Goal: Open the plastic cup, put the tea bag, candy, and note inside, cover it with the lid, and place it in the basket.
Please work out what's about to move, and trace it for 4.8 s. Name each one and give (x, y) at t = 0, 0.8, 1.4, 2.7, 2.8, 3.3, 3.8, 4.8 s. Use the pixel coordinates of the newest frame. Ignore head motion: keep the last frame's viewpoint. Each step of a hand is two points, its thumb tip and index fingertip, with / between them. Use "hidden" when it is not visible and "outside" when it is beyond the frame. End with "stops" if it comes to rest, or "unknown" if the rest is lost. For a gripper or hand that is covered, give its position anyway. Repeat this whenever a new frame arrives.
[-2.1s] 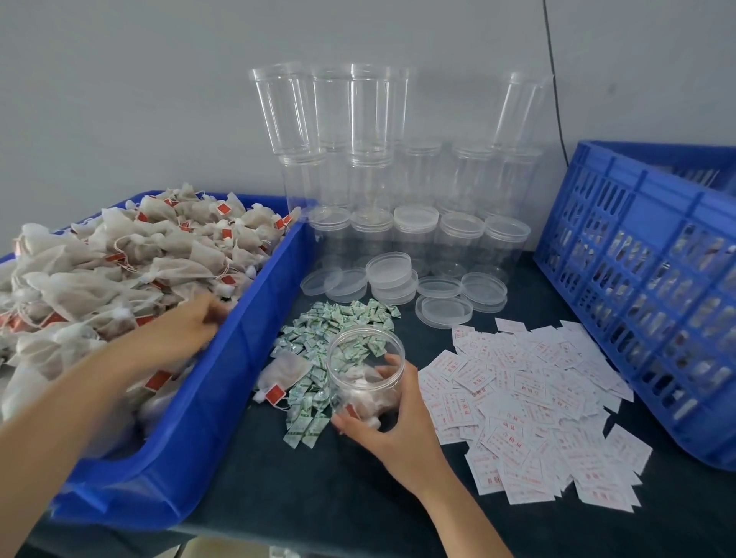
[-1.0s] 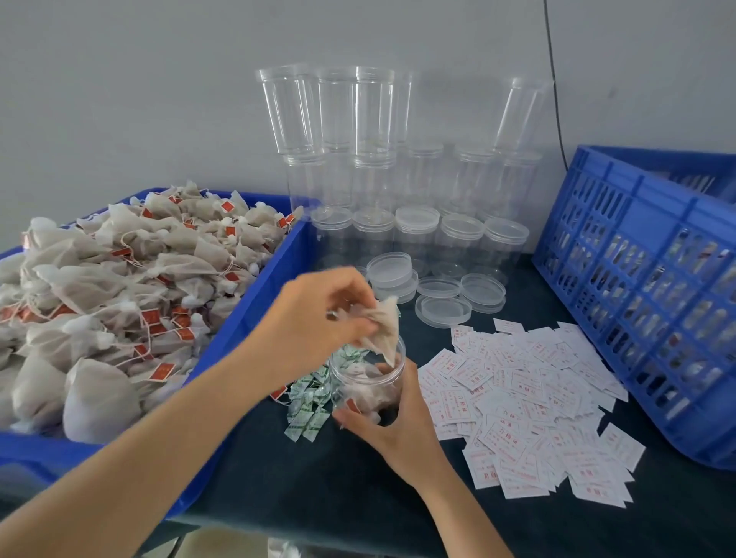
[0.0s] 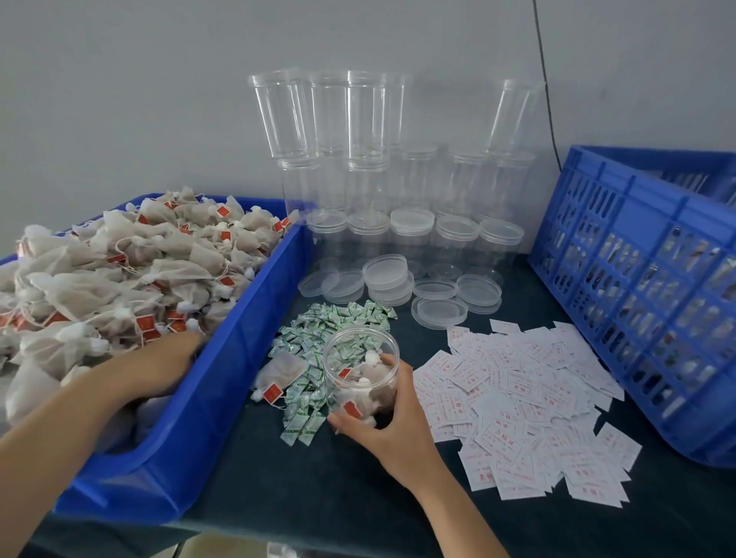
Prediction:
clear plastic cup: (362, 374) (363, 379) (358, 371) (379, 371) stops
white tea bag with red tag: hidden (367, 364) (360, 369) (380, 369) (380, 369) (381, 369) (380, 369) hidden
white paper note with red print: hidden hidden hidden hidden hidden (437, 410) (439, 345) (372, 363)
left hand: (198, 352)/(210, 352) (367, 327)/(363, 312) (391, 400)/(347, 330) (410, 397)/(363, 328) (410, 397)/(364, 330) (408, 399)/(365, 331) (411, 395)/(363, 329) (413, 396)/(370, 329)
right hand: (327, 421)/(372, 357) (325, 417)/(365, 357) (421, 372)/(396, 360) (409, 421)/(429, 374) (412, 415)/(426, 375) (428, 405)/(433, 412) (454, 325)/(449, 331) (375, 328)/(379, 314)

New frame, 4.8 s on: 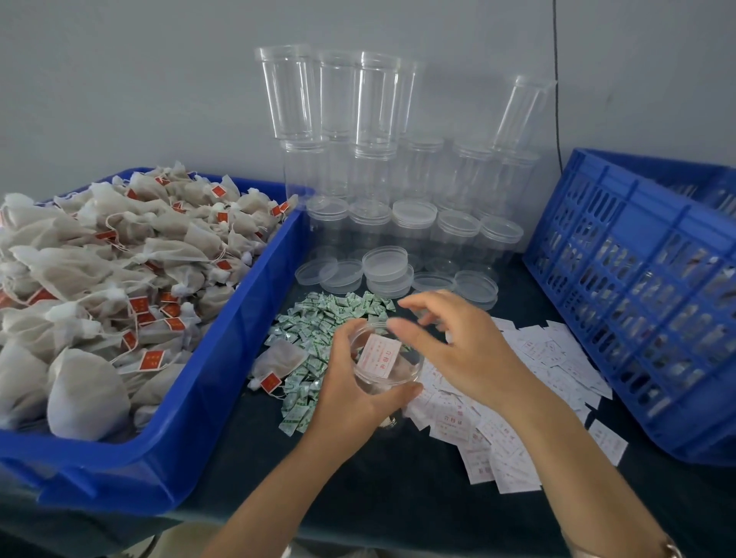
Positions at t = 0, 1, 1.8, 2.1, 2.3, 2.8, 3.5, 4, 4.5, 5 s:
clear plastic cup: (385, 362) outside outside outside outside outside hidden hidden hidden hidden
clear plastic cup: (377, 101) (377, 101) (377, 101) (377, 101) (377, 101) (377, 101) (377, 101) (377, 101) (385, 102) (416, 229)
translucent plastic lid: (379, 60) (379, 60) (379, 60) (379, 60) (379, 60) (379, 60) (379, 60) (379, 60) (388, 60) (422, 176)
white paper note with red print: (378, 356) outside hidden hidden hidden hidden hidden hidden hidden hidden
left hand: (419, 390)/(378, 322) outside outside outside outside outside (449, 220)/(463, 220) (393, 201)/(397, 194) (369, 134)/(358, 106) (404, 291)/(380, 223)
right hand: (389, 321)/(388, 307) outside outside outside outside outside (582, 180)/(564, 185) (396, 204)/(426, 184) (380, 144)/(408, 104) (415, 294)/(451, 213)

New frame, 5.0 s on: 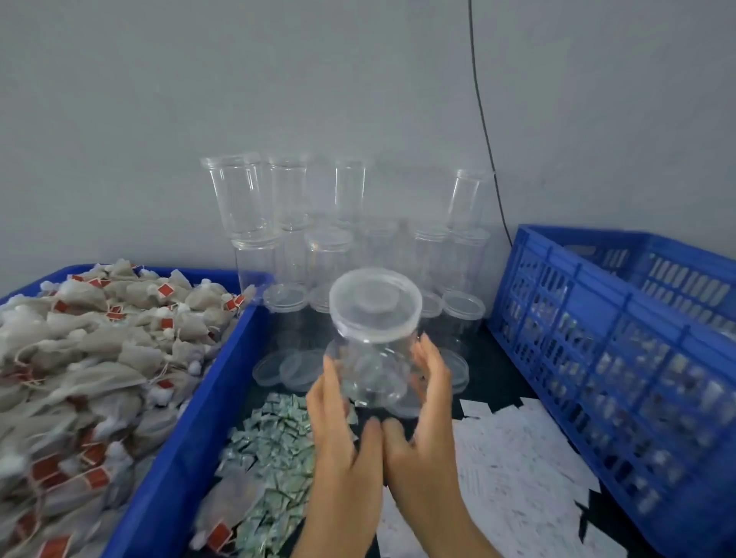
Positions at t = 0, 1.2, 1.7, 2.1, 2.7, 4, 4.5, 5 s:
clear plastic cup: (375, 347) (371, 505) (375, 512) (367, 508) (375, 509) (377, 503) stops
translucent plastic lid: (375, 301) (358, 482) (368, 486) (360, 496) (370, 487) (410, 365) (420, 359) (403, 367)
left hand: (368, 415)/(336, 346) (419, 553)/(362, 486) (414, 552)/(362, 479) (416, 549)/(359, 472) (415, 550)/(363, 481) outside/(361, 483) outside/(361, 477) outside/(363, 472)
right hand: (380, 420)/(409, 334) (340, 542)/(344, 456) (308, 511)/(372, 459) outside/(303, 474) (318, 522)/(343, 425) (392, 399)/(407, 343) (402, 375)/(432, 380) (407, 393)/(405, 391)

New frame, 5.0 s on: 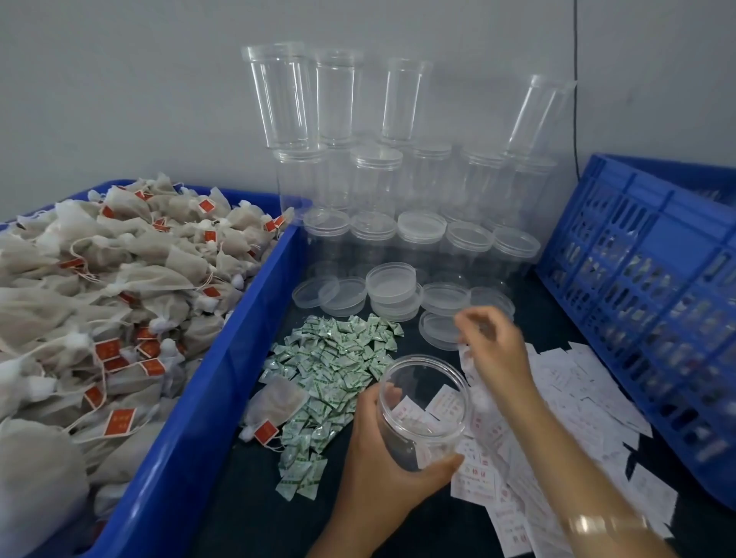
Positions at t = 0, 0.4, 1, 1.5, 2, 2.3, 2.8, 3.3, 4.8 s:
clear plastic cup: (423, 412) (416, 413) (390, 440) (391, 438) (392, 438) (393, 440) (393, 445) (393, 443) (393, 436)
bunch of white tea bags: hidden hidden hidden hidden (224, 274) (249, 270) (377, 372) (388, 365) (390, 452)
left hand: (468, 469)/(411, 386) (459, 482)/(388, 367) (201, 303)/(226, 275) (217, 317)/(219, 315) (224, 256)/(212, 254) (228, 230)/(226, 223) (376, 341)/(383, 339) (407, 366)/(403, 315) (198, 337)/(202, 334)
right hand: (455, 319)/(452, 318) (406, 411)/(416, 389) (365, 514)/(406, 397) (364, 507)/(406, 400) (364, 504)/(406, 398) (363, 506)/(403, 400) (363, 493)/(403, 402) (363, 491)/(400, 403) (363, 501)/(402, 408)

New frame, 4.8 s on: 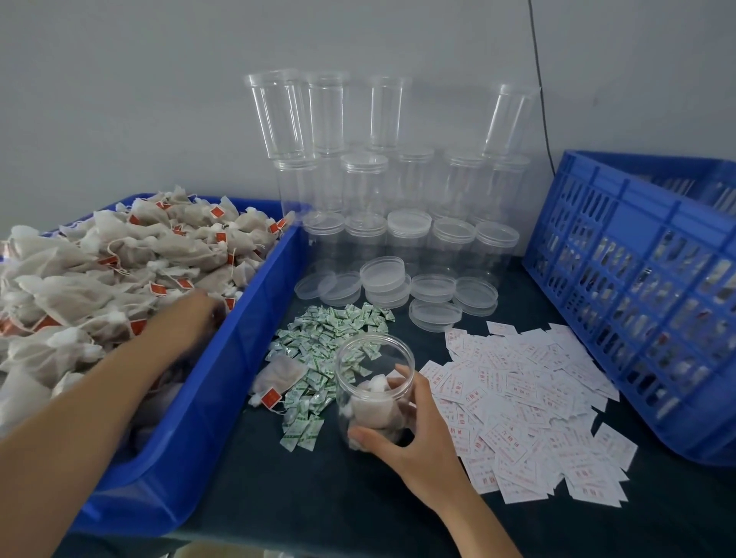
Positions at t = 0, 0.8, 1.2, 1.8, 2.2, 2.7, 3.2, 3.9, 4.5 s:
white tea bag with red tag: hidden (383, 350) (382, 371) (383, 371) (383, 370) (391, 376) (386, 357) (386, 366) (394, 366)
white tea bag with red tag: hidden hidden hidden (202, 307) (230, 288) (373, 378) (370, 382) (367, 388) (370, 391)
left hand: (213, 320)/(216, 318) (392, 321)/(388, 303) (205, 324)/(205, 316) (213, 307)/(193, 309) (247, 261)/(221, 262) (386, 360)/(387, 356) (431, 396)/(384, 403) (414, 392)/(367, 320) (423, 440)/(377, 357)
right hand: (348, 439)/(385, 371) (347, 438)/(383, 381) (347, 440)/(381, 377) (348, 439)/(383, 374) (346, 440)/(382, 374) (347, 438)/(380, 383) (365, 413)/(379, 376) (385, 363)/(384, 339) (387, 351)/(393, 358)

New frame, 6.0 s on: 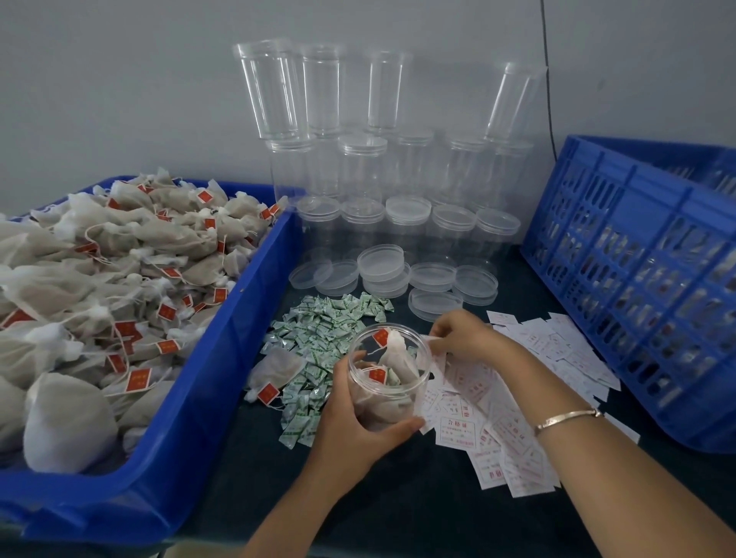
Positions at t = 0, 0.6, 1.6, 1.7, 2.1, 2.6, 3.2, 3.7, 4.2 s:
clear plastic cup: (389, 375) (389, 376) (388, 378) (389, 381) (385, 387) (389, 379) (390, 374) (627, 235) outside
white tea bag with red tag: (398, 358) (399, 358) (404, 371) hidden hidden hidden (402, 352) (644, 204) outside
white paper note with red print: (435, 354) (450, 342) (398, 342) (390, 362) (391, 403) (384, 408) (387, 407) (632, 272) outside
white paper slip with red print: hidden hidden hidden hidden hidden (387, 340) (469, 339) hidden hidden
left hand: (428, 429)/(373, 348) (427, 430)/(373, 351) (425, 432)/(374, 353) (424, 429)/(374, 352) (422, 427)/(378, 352) (426, 428)/(370, 351) (432, 429)/(375, 349) (697, 292)/(606, 216) outside
right hand: (420, 347)/(431, 349) (444, 327)/(444, 327) (389, 326)/(395, 319) (377, 349)/(384, 341) (379, 367)/(370, 370) (384, 323)/(379, 318) (444, 358)/(455, 343) (629, 214)/(596, 180) outside

